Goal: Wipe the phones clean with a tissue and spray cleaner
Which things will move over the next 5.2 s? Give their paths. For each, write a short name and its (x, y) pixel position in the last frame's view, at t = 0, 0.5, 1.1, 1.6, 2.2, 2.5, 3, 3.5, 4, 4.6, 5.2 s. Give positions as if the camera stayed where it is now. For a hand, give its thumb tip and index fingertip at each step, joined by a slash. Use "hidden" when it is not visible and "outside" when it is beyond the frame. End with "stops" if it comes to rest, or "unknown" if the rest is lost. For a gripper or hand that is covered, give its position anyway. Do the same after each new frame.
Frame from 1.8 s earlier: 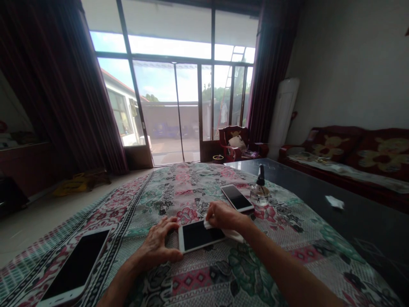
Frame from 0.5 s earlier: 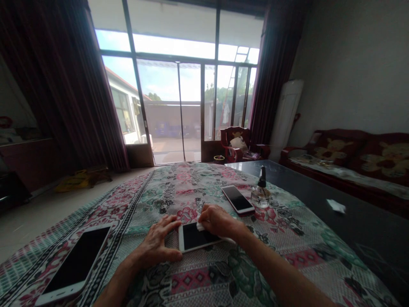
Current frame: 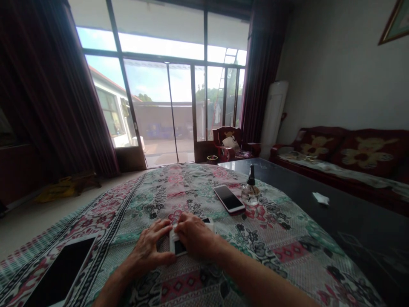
white tissue: (176, 229) (203, 224) (180, 233) (189, 228) (209, 225) (211, 239) (205, 222) (209, 237) (205, 223) (195, 244) (194, 230)
right hand: (178, 233)/(177, 238) (207, 221)/(201, 223) (183, 230)/(181, 236) (191, 228)/(188, 233) (212, 224)/(210, 230) (217, 237)/(214, 245) (208, 220)/(206, 226) (215, 235)/(209, 241) (209, 221)/(205, 226) (200, 243)/(197, 248) (198, 228)/(193, 233)

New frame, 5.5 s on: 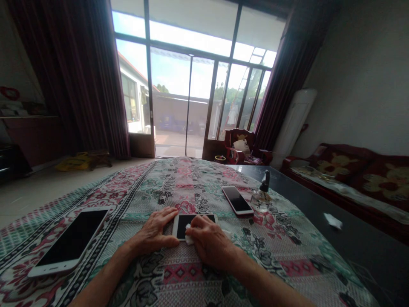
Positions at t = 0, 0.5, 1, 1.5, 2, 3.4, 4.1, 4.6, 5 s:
white tissue: (189, 236) (204, 222) (186, 240) (191, 239) (179, 243) (177, 236) (197, 220) (195, 221) (181, 227)
left hand: (177, 242)/(179, 212) (172, 242)/(178, 212) (171, 243)/(177, 213) (166, 234)/(178, 215) (168, 230)/(179, 215) stops
right hand: (194, 239)/(187, 240) (209, 222)/(202, 224) (192, 241)/(183, 241) (199, 239)/(188, 242) (187, 243)/(175, 246) (184, 234)/(173, 237) (200, 217)/(194, 221) (200, 220)/(194, 224) (184, 225)/(178, 228)

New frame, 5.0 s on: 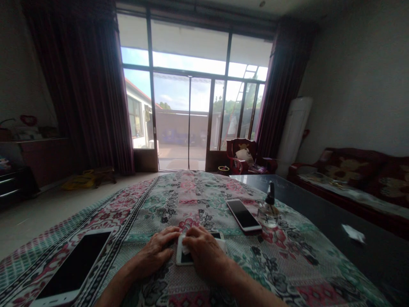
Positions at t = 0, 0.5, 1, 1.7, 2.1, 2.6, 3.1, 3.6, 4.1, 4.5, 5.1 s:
white tissue: (185, 248) (204, 234) (189, 240) (192, 244) (219, 242) (213, 245) (224, 245) (220, 240) (225, 262) (213, 240) (217, 261)
left hand: (169, 252)/(182, 235) (170, 251)/(183, 235) (170, 251)/(183, 235) (181, 268)/(182, 232) (182, 267)/(183, 233) (180, 263)/(183, 233) stops
right hand: (188, 246)/(182, 250) (208, 234)/(202, 237) (193, 243)/(186, 239) (197, 246)/(188, 243) (226, 243)/(214, 241) (218, 246)/(209, 243) (230, 243)/(220, 238) (224, 242)/(216, 239) (230, 265)/(221, 262) (217, 240)/(210, 241) (222, 265)/(212, 261)

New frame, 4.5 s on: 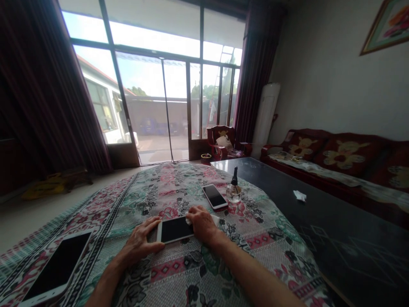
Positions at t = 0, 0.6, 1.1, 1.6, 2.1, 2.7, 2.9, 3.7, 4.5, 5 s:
white tissue: (189, 220) (190, 235) (177, 224) (182, 240) (173, 224) (171, 236) (169, 226) (160, 226) (159, 243) (167, 240)
left hand: (161, 243)/(162, 220) (161, 242)/(162, 220) (161, 243)/(163, 221) (161, 244)/(162, 220) (158, 246)/(161, 220) (158, 246)/(162, 221) (156, 247)/(161, 220) (149, 246)/(161, 221) (148, 244)/(160, 220) (159, 245)/(162, 219)
right hand: (192, 220)/(186, 221) (194, 237)/(187, 236) (180, 224)/(175, 225) (185, 240)/(178, 240) (175, 222)/(170, 224) (175, 236)/(168, 239) (170, 223)/(164, 227) (163, 231)/(157, 236) (159, 246)/(156, 246) (170, 243)/(166, 241)

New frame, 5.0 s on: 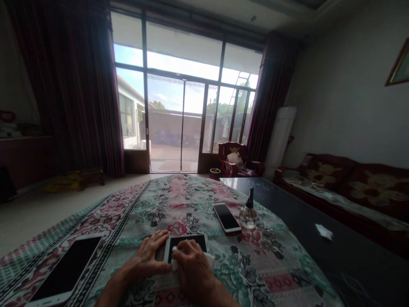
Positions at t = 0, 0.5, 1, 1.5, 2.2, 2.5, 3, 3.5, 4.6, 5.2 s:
white tissue: (175, 260) (182, 251) (185, 244) (181, 246) (180, 245) (174, 247) (187, 236) (170, 244) (177, 242) (169, 246)
right hand: (178, 264)/(173, 262) (185, 254)/(181, 254) (185, 244)/(184, 248) (186, 248)/(181, 247) (185, 250)/(180, 248) (177, 258)/(172, 252) (192, 244)/(187, 240) (175, 259)/(170, 250) (182, 252)/(178, 246) (172, 264)/(168, 250)

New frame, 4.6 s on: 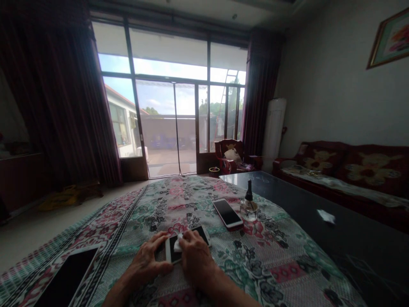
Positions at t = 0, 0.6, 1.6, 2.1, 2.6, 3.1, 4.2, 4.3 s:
white tissue: (178, 244) (169, 249) (169, 247) (194, 230) (168, 246) (196, 226) (197, 233) (197, 233)
right hand: (183, 253)/(178, 248) (173, 267)/(169, 254) (173, 264)/(167, 250) (199, 235)/(193, 232) (175, 258)/(167, 245) (202, 230)/(194, 226) (202, 233)/(199, 236) (202, 232)/(199, 234)

